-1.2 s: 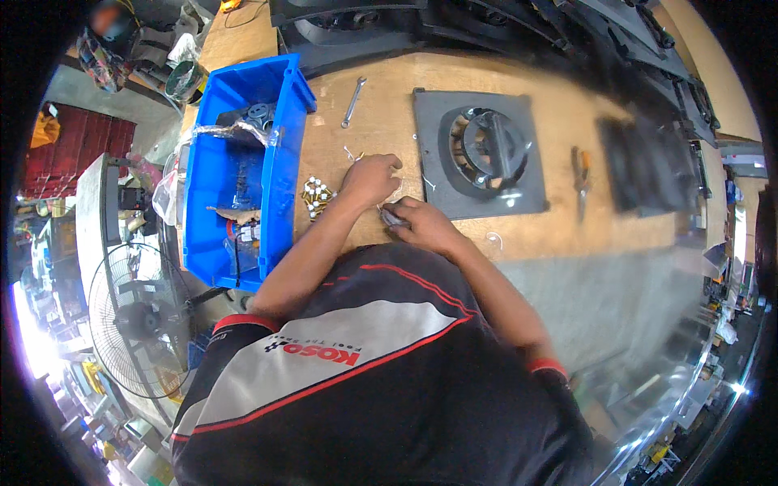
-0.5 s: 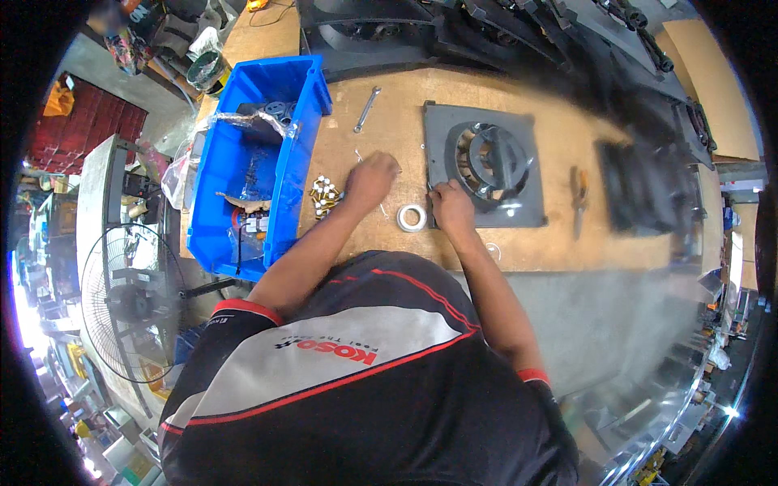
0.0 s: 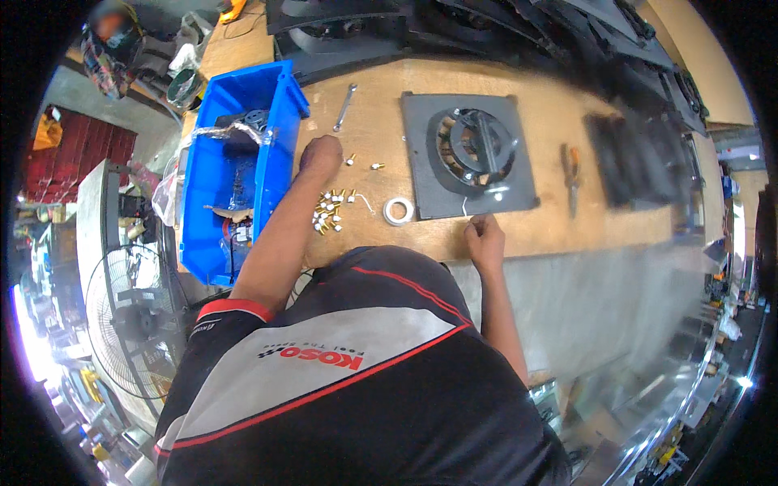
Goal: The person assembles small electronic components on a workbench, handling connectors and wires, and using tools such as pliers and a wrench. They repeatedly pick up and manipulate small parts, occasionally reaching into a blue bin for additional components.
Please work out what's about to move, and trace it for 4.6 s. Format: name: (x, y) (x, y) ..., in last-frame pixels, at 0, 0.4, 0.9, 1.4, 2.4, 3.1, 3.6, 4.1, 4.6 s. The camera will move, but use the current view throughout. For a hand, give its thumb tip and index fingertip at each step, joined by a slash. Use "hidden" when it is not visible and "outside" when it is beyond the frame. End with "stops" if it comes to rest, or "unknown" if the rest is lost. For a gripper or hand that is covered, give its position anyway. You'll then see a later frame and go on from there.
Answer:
white paper strip scraps: (467, 210) (485, 225) (483, 229) (480, 239) (590, 293) (656, 290) (667, 256) (685, 179) hidden
thin white paper strip: (366, 202) (366, 202) (372, 208) (382, 177) hidden hidden hidden hidden hidden
left hand: (334, 153)/(336, 150) (356, 161)/(352, 159) (362, 206)/(367, 204) (371, 186)/(371, 182) (580, 303)/(584, 294) (655, 295)/(654, 292) (669, 257)/(668, 250) (659, 212)/(659, 207) (657, 213)/(656, 205)
right hand: (469, 225)/(473, 221) (489, 236)/(493, 226) (484, 237)/(489, 235) (479, 239)/(483, 240) (586, 303)/(586, 300) (660, 291)/(655, 289) (667, 256)/(664, 254) (687, 179)/(685, 175) (671, 152)/(670, 150)

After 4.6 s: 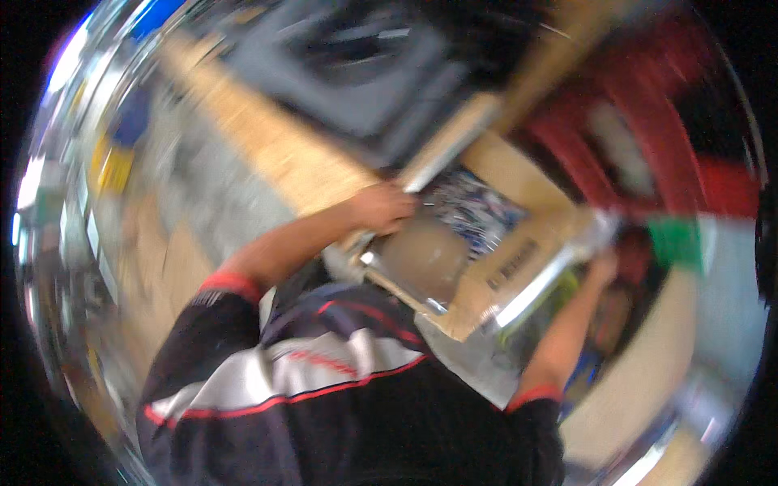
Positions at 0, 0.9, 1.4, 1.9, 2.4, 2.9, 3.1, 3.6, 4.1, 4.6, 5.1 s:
silver foil tape roll: hidden hidden hidden hidden hidden hidden hidden hidden (266, 201) (142, 165) (126, 118)
left hand: (403, 225)/(412, 212) (238, 287)/(236, 283) (303, 351)/(308, 351) (220, 277)/(225, 278) (221, 245)/(223, 246) (223, 237)/(224, 237) (237, 257)/(235, 254) (219, 263)/(218, 265) (238, 255)/(238, 256) (135, 169)/(142, 158) (127, 132)/(121, 120)
right hand: (600, 255)/(603, 253) (387, 204)/(399, 187) (307, 145)/(310, 114) (284, 121)/(290, 103) (242, 117)/(240, 99) (246, 185)/(251, 175) (322, 230)/(330, 229) (402, 211)/(409, 208) (266, 203)/(272, 189) (149, 170)/(146, 159) (124, 123)/(127, 110)

